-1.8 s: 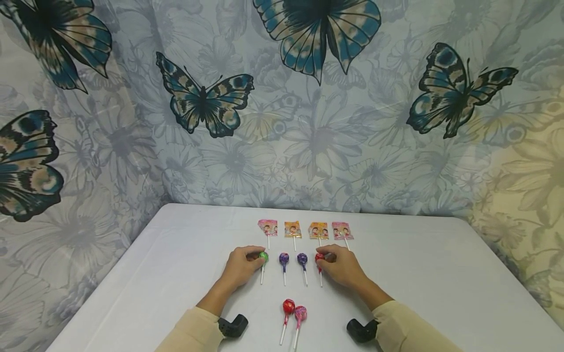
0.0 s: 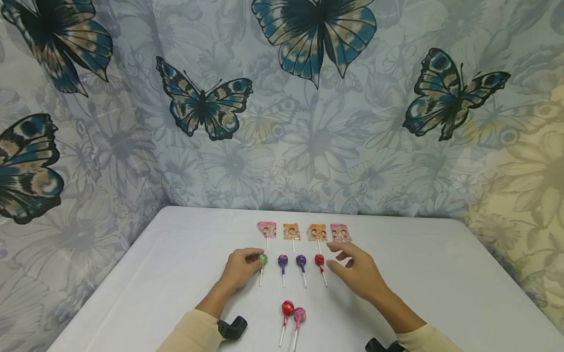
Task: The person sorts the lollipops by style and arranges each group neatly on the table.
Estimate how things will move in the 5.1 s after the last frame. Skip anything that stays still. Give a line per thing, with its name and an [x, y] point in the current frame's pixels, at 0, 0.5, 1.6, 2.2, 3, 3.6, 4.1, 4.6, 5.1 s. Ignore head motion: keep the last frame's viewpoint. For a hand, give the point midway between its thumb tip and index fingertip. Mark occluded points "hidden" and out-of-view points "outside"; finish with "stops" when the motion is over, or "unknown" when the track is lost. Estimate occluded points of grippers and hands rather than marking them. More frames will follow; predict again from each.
pink round lollipop: [299, 317] [299, 317] [299, 317] [299, 317] [299, 319] [305, 312] [312, 299] [325, 283] [339, 266]
right hand: [335, 255] [330, 270] [309, 300] [303, 311] [303, 319] [309, 312] [317, 297] [330, 281] [345, 264]

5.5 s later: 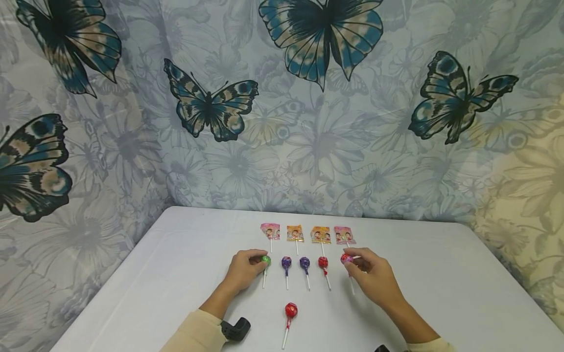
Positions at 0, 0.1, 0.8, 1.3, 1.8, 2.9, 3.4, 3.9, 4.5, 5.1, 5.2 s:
right hand: [352, 259] [352, 257] [349, 254] [347, 261] [348, 261] [351, 258] [354, 252] [343, 262] [318, 284] [299, 298] [298, 300]

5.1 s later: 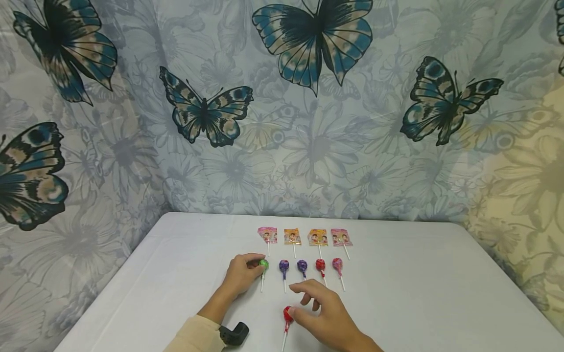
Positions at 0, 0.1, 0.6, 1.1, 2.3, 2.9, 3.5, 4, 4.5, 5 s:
red round lollipop: [287, 316] [287, 316] [287, 316] [288, 319] [296, 308] [306, 292] [336, 264] [356, 255] [355, 261] [352, 267]
right hand: [296, 300] [295, 302] [291, 314] [289, 322] [298, 308] [311, 291] [340, 263] [360, 251] [362, 257] [360, 264]

